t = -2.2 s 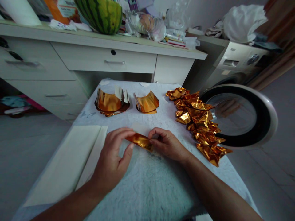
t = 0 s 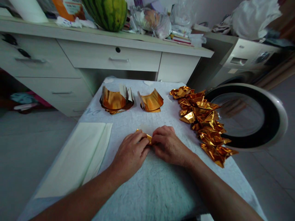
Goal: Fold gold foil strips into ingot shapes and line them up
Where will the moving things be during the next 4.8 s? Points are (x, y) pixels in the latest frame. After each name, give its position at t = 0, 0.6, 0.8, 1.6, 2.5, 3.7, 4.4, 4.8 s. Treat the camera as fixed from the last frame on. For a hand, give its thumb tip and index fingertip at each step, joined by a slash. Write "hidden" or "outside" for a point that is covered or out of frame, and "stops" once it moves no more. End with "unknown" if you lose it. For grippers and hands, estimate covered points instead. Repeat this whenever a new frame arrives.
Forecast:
left hand: (147, 147)/(151, 144) (148, 146)/(151, 145) (149, 145)/(151, 146) (150, 142)/(150, 144) (146, 142)/(148, 146) stops
right hand: (157, 147)/(152, 147) (154, 144)/(155, 145) (154, 144)/(155, 145) (156, 142)/(157, 143) (156, 140)/(157, 142) (155, 139)/(157, 142) (156, 139)/(156, 130) (162, 141)/(156, 126)

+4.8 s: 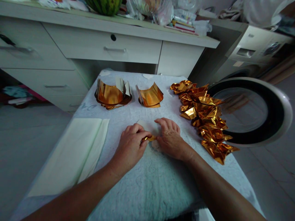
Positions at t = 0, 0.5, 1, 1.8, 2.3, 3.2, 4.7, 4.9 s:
gold foil strip with white backing: (149, 136) (150, 135) (146, 131) (143, 127) (143, 127) (146, 132) (147, 139) (148, 139)
left hand: (147, 139)/(152, 137) (148, 138)/(153, 137) (145, 137)/(144, 117) (142, 126)/(138, 116) (143, 127)/(137, 119) (143, 134)/(145, 119) (139, 152)/(149, 148) (143, 149)/(148, 150)
right hand: (161, 137)/(155, 122) (162, 133)/(159, 122) (154, 136)/(156, 124) (155, 131)/(159, 116) (151, 133)/(153, 137) (155, 130)/(160, 129) (151, 147)/(150, 142) (151, 150)/(150, 143)

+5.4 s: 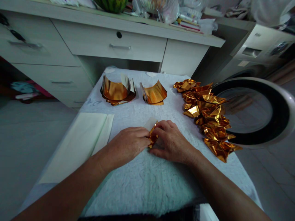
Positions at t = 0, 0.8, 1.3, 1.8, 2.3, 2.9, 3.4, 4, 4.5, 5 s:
left hand: (150, 145)/(149, 148) (147, 143)/(148, 144) (145, 140)/(144, 145) (143, 139)/(144, 144) (144, 138)/(143, 143) (145, 137)/(143, 142) (143, 139)/(143, 143) (140, 140)/(149, 136) stops
right hand: (150, 152)/(153, 139) (152, 140)/(149, 142) (151, 140)/(151, 141) (152, 138)/(153, 140) (152, 136)/(154, 140) (152, 136)/(154, 140) (152, 135)/(154, 140) (155, 136)/(152, 135) (149, 138)/(150, 130) (157, 138)/(147, 125)

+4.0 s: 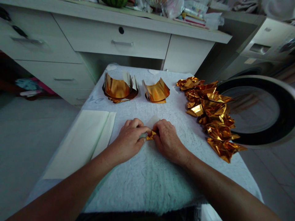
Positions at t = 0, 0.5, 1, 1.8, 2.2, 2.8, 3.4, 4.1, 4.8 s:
gold foil strip with white backing: (151, 131) (152, 131) (152, 132) (154, 128) (153, 129) (153, 122) (149, 126) (152, 122) (151, 128)
left hand: (142, 138)/(151, 134) (145, 136)/(151, 134) (144, 137)/(151, 134) (150, 136)/(151, 136) (148, 135)/(148, 123) (147, 125)/(141, 107) (141, 117)/(139, 107) (147, 123)/(150, 117) (147, 126)/(150, 118)
right hand: (157, 135)/(153, 133) (150, 136)/(152, 129) (159, 137)/(149, 123) (167, 122)/(165, 121) (158, 125)/(159, 121) (159, 124)/(161, 123) (154, 138)/(153, 135) (153, 129)/(156, 126) (166, 136)/(155, 129)

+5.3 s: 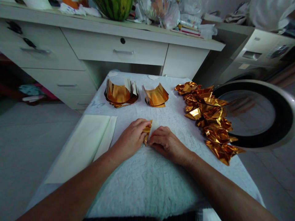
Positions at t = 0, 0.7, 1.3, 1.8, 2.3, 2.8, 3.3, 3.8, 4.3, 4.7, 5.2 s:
left hand: (144, 132)/(154, 126) (146, 137)/(153, 127) (146, 136)/(153, 131) (145, 137)/(147, 138) (144, 137)/(147, 138) (146, 137)/(146, 141) (146, 137)/(146, 141) (145, 137)/(146, 141) (146, 138)/(146, 140) (145, 141)/(147, 140) (145, 143)/(147, 141)
right hand: (149, 145)/(148, 148) (151, 139)/(152, 141) (150, 139)/(151, 140) (149, 139)/(151, 140) (150, 141)/(151, 141) (150, 142)/(150, 140) (150, 141)/(150, 139) (148, 144)/(151, 139) (151, 141)/(152, 139) (151, 139)/(151, 139) (156, 137)/(155, 131)

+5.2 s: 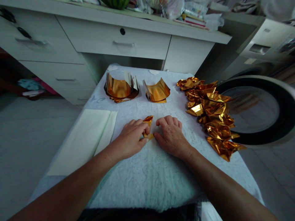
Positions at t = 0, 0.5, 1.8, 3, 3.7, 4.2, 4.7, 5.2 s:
gold foil strip with white backing: (148, 126) (151, 127) (156, 126) (151, 128) (151, 128) (152, 128) stops
left hand: (145, 138)/(148, 136) (145, 138)/(150, 140) (147, 131)/(148, 130) (144, 129)/(151, 132) (148, 140)/(150, 139) (149, 140)/(152, 140) (149, 139)/(152, 141) (150, 135)/(151, 138)
right hand: (156, 133)/(156, 127) (160, 129)/(151, 114) (161, 123)/(162, 120) (157, 147)/(154, 139) (156, 143)/(152, 141) (156, 141)/(152, 141) (155, 139)/(154, 141) (161, 137)/(154, 133)

